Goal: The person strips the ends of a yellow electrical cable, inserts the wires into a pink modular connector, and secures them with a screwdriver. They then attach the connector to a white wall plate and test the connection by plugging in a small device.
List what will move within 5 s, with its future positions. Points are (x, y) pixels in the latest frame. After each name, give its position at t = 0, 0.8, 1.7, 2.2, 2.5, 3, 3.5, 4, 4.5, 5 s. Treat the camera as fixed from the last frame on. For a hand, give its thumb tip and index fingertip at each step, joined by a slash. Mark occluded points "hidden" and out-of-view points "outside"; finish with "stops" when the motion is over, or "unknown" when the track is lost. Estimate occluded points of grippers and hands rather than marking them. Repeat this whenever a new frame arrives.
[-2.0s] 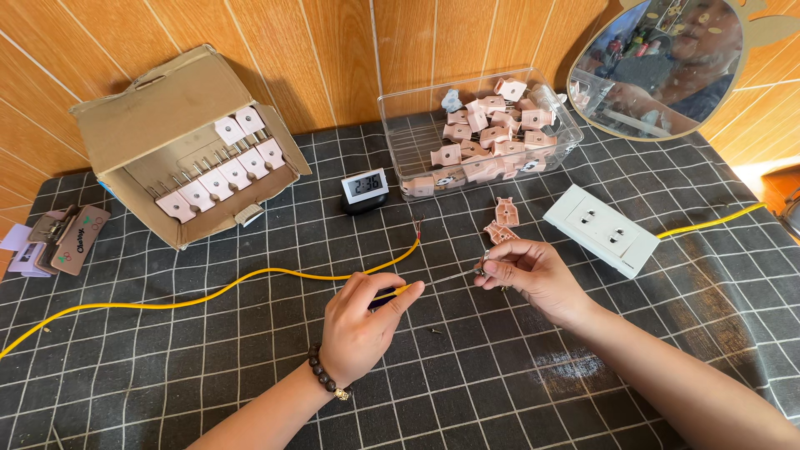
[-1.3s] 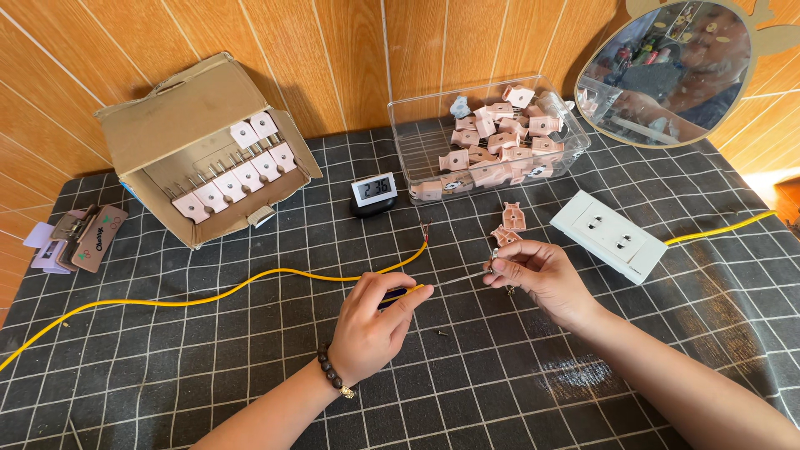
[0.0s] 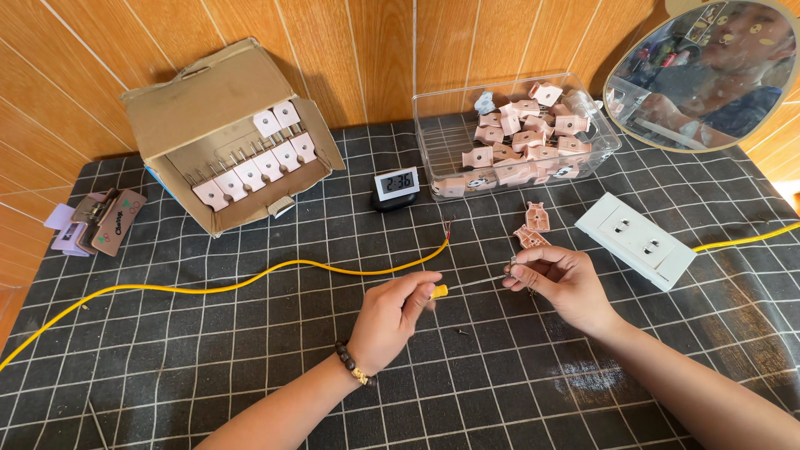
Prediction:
metal plug prong: (531, 294) (531, 294) (531, 294) (531, 294) (536, 292) (524, 282) (510, 293) (517, 266) stops
left hand: (429, 289)/(440, 279) (431, 287)/(444, 279) (436, 289)/(440, 276) (432, 285)/(434, 271) (432, 284)/(435, 271) (432, 286)/(435, 271) (433, 285)/(438, 271) (432, 291)/(442, 278) (433, 291)/(446, 279) (445, 303)/(447, 283)
right hand: (516, 273)/(512, 265) (518, 267)/(514, 264) (514, 270)/(515, 260) (555, 295)/(539, 276) (550, 284)/(539, 279) (534, 287)/(528, 274) (509, 296)/(501, 292) (523, 264)/(515, 257) (523, 265)/(515, 256) (525, 272)/(518, 262)

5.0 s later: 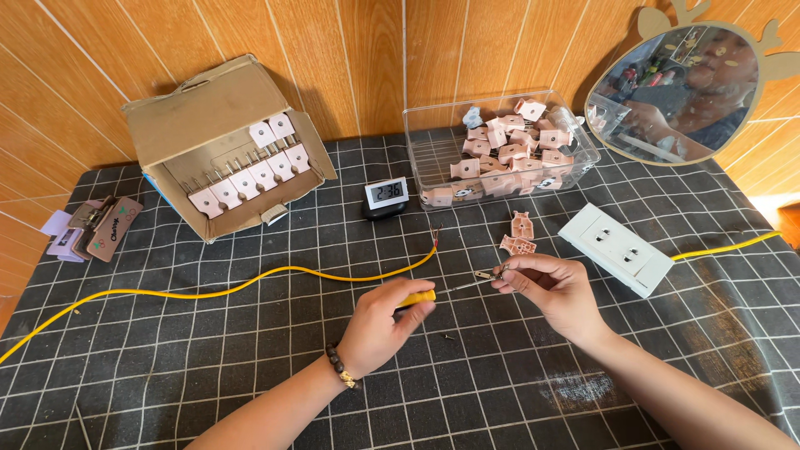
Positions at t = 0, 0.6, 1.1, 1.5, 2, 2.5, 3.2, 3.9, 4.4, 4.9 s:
yellow and blue screwdriver: (426, 295) (426, 289) (423, 290) (423, 294) (422, 292) (439, 308) stops
yellow cable with stripped end: (246, 284) (246, 284) (246, 284) (246, 284) (246, 284) (246, 284) (251, 307) (266, 311) (264, 309) (256, 305)
metal plug prong: (500, 271) (501, 273) (497, 272) (496, 274) (494, 278) (502, 266) (503, 269) (499, 280) (493, 293) (491, 304)
left hand: (430, 307)/(433, 288) (421, 297)/(430, 280) (421, 293)/(427, 281) (414, 289)/(427, 281) (416, 280)/(421, 276) (420, 292)/(419, 287) (412, 292)/(421, 277) (436, 309)/(446, 308) (443, 320)/(452, 315) (441, 317)/(446, 311)
right hand: (509, 277)/(502, 268) (507, 277)/(500, 270) (504, 278)/(498, 269) (503, 278)/(496, 271) (497, 279)/(493, 273) (504, 265)/(502, 258) (507, 267)/(501, 259) (503, 278)/(496, 274) (499, 291)/(489, 287) (495, 300)/(485, 296)

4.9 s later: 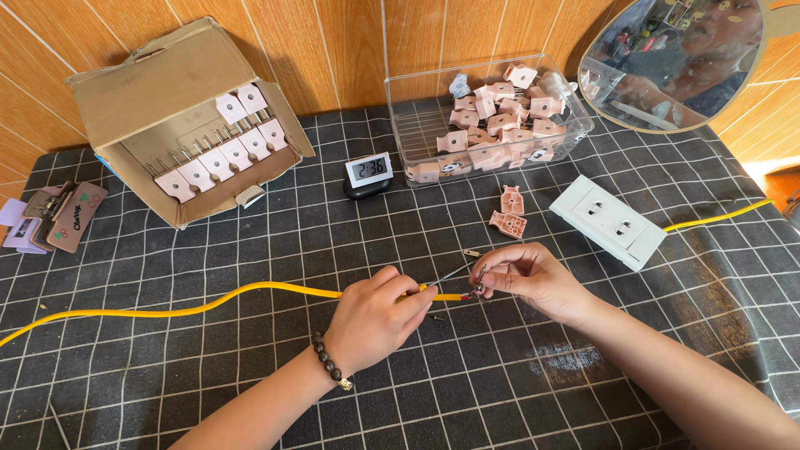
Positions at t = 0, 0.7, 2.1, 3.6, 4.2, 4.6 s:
yellow and blue screwdriver: (425, 288) (425, 288) (422, 288) (412, 273) (421, 280) (419, 277)
yellow cable with stripped end: (229, 296) (253, 319) (259, 299) (261, 305) (261, 304) (259, 310)
metal plug prong: (479, 285) (497, 242) (499, 235) (488, 251) (483, 257) (484, 256)
left hand: (428, 301)/(433, 294) (415, 293)/(419, 278) (416, 311)/(398, 292) (405, 279)/(408, 268) (416, 292)/(420, 275) (403, 287)/(425, 280)
right hand: (483, 281)/(473, 276) (506, 245)/(495, 228) (511, 234)/(504, 220) (498, 251)/(489, 245) (489, 256)/(481, 250) (491, 256)/(483, 250)

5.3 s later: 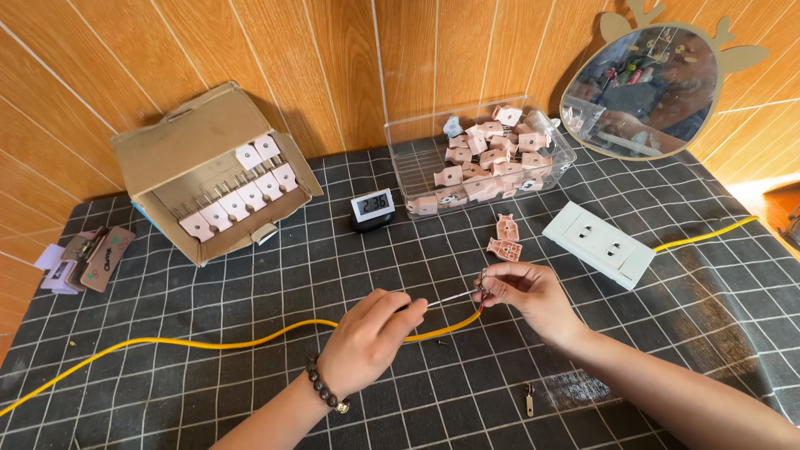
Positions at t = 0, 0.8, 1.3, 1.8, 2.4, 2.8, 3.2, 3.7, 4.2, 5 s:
yellow and blue screwdriver: (418, 307) (409, 294) (386, 295) stops
metal plug prong: (529, 401) (529, 401) (529, 401) (529, 401) (540, 406) (510, 353) (497, 288) (498, 268) (503, 257) (498, 263)
metal plug prong: (481, 285) (483, 282) (486, 282) (456, 254) (453, 252) (454, 253) (454, 247) (461, 261) stops
left hand: (417, 316)/(423, 304) (411, 308)/(417, 285) (428, 325)/(424, 311) (433, 331)/(429, 342) (433, 331)/(429, 342) (433, 331)/(432, 340) (431, 330)/(436, 317) stops
right hand: (487, 283)/(480, 277) (488, 283)/(480, 274) (493, 282)/(484, 274) (494, 343)/(525, 345) (530, 406)/(541, 390) (499, 355)/(503, 360) (501, 286)/(489, 273) (506, 263)/(495, 258) (505, 265)/(497, 246) (501, 265)/(496, 257)

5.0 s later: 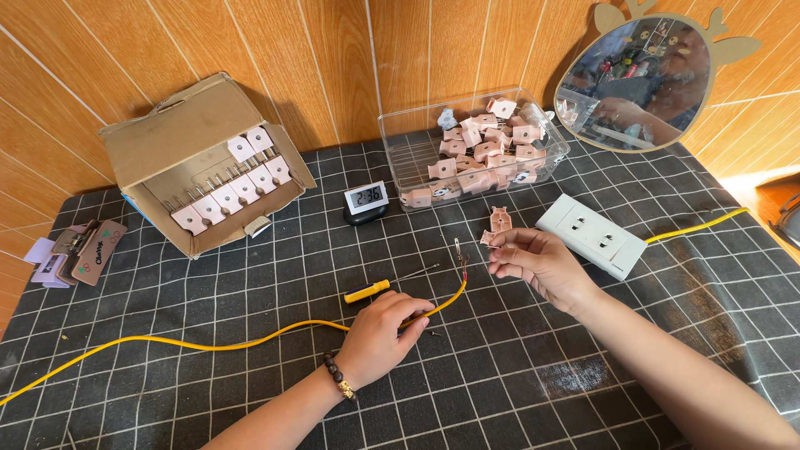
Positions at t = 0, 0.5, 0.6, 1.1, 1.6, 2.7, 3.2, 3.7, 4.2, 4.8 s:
yellow and blue screwdriver: (381, 285) (381, 285) (381, 285) (381, 285) (381, 285) (381, 285) (381, 285) (381, 285) (382, 284) (403, 285)
metal plug prong: (492, 252) (478, 261) (478, 266) (499, 257) (485, 257) (483, 260) (482, 260) (481, 262) stops
metal plug prong: (459, 249) (458, 245) (458, 245) (459, 244) (471, 252) (474, 254) (471, 251) (476, 252) (472, 257) (471, 259)
left hand: (425, 320)/(432, 310) (425, 318)/(432, 308) (425, 318)/(432, 308) (426, 319)/(433, 308) (430, 326)/(440, 315) (431, 327)/(441, 318) (427, 321)/(435, 310) (427, 322)/(436, 312) (379, 292)/(387, 276) (400, 294)/(405, 282)
right hand: (496, 255)/(491, 246) (489, 274)/(471, 256) (486, 275)/(472, 264) (487, 263)/(486, 259) (495, 260)/(491, 246) (486, 267)/(484, 257) (491, 267)/(482, 254) (486, 270)/(474, 264) stops

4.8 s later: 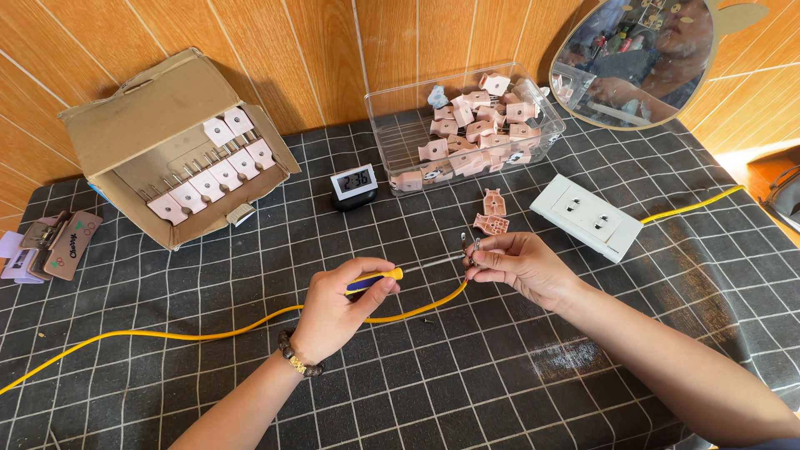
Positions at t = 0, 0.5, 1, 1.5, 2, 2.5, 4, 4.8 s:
yellow and blue screwdriver: (392, 274) (397, 283) (401, 282) (400, 278) (397, 287) (377, 266) (367, 268) (367, 268)
metal plug prong: (472, 252) (471, 256) (471, 254) (469, 259) (468, 262) (470, 255) (443, 221) (456, 225)
metal plug prong: (464, 244) (462, 246) (463, 246) (463, 249) (463, 252) (462, 245) (434, 219) (447, 225)
pink plug shell half: (490, 224) (490, 224) (490, 224) (490, 224) (490, 224) (490, 224) (468, 249) (478, 239)
left hand: (390, 283)/(395, 270) (390, 283)/(397, 281) (396, 289)/(405, 278) (390, 290)/(407, 287) (393, 292)/(401, 282) (380, 273)/(381, 260) (409, 303)/(419, 292) (412, 308)/(427, 292)
right hand: (476, 253)/(467, 250) (471, 260)/(465, 254) (471, 260)/(466, 255) (467, 263)/(462, 256) (466, 270)/(462, 263) (469, 259)/(464, 255) (480, 262)/(477, 234) (475, 247)/(466, 241)

